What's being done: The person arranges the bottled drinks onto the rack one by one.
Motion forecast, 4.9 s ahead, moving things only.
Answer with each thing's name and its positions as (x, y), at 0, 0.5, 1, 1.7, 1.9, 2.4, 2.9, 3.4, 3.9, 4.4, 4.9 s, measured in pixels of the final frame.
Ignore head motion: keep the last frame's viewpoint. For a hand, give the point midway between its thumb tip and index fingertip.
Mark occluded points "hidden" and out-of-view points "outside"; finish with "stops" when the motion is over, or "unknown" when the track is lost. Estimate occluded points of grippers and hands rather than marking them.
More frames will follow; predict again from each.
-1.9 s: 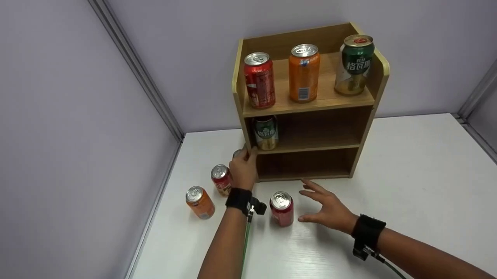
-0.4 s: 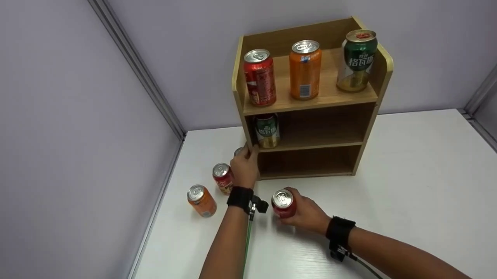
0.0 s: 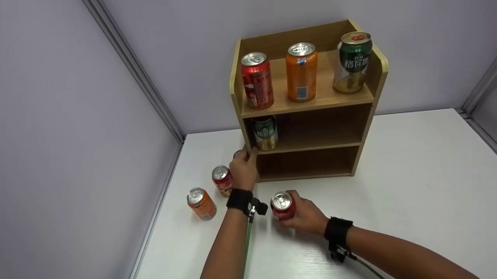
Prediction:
red cola can: (283, 207) (285, 221) (286, 215) (296, 170) (300, 156) (302, 136) (304, 132) (303, 125) stops
right hand: (282, 207) (282, 222) (279, 214) (290, 169) (293, 156) (298, 136) (301, 133) (299, 123) (298, 119) stops

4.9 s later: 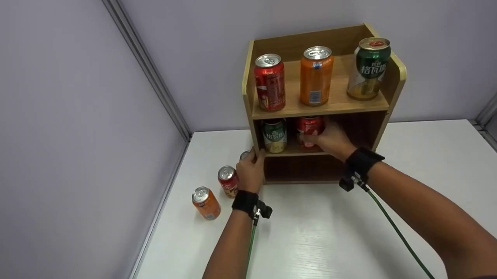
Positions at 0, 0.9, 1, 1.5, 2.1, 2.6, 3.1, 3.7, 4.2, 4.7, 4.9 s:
left hand: (263, 147) (263, 148) (263, 148) (263, 148) (264, 150) (263, 151) (264, 152) (249, 168) (201, 178) (203, 192) (204, 194)
right hand: (307, 122) (323, 144) (324, 145) (368, 125) (425, 145) (375, 160) (355, 162) (357, 166) stops

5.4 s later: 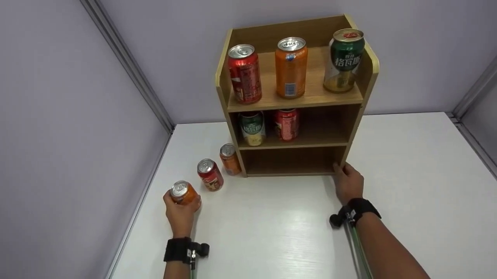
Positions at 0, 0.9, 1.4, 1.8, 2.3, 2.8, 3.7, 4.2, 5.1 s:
orange soda can: (185, 196) (212, 183) (253, 174) (274, 169) (291, 159) (304, 149) (325, 130) (326, 124) (329, 120)
left hand: (188, 192) (217, 178) (258, 170) (280, 164) (297, 155) (309, 144) (331, 126) (331, 118) (334, 110)

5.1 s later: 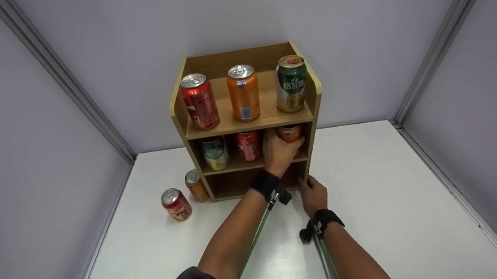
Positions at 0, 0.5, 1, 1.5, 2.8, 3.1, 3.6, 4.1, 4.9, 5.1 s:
left hand: (291, 128) (290, 129) (289, 131) (282, 143) (174, 186) (169, 190) (171, 202) (176, 202) (183, 208) (183, 204)

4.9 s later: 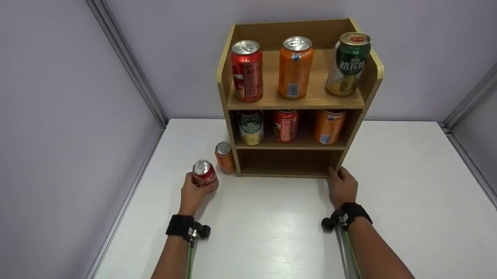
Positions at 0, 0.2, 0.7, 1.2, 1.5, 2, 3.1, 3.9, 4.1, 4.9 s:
red cola can: (206, 175) (207, 175) (208, 174) (218, 178) (230, 181) (257, 177) (262, 163) stops
left hand: (209, 177) (209, 173) (210, 172) (220, 176) (233, 179) (256, 173) (262, 159) (267, 154) stops

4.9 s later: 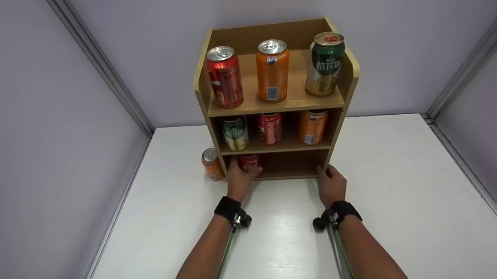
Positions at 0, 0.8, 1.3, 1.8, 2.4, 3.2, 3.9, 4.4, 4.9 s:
orange soda can: (213, 164) (213, 164) (213, 164) (213, 164) (213, 163) (212, 163) (210, 169) (205, 175) (201, 177)
left hand: (251, 158) (233, 166) (204, 155) (203, 161) (209, 161) (216, 164) (215, 169) (209, 175) (205, 177)

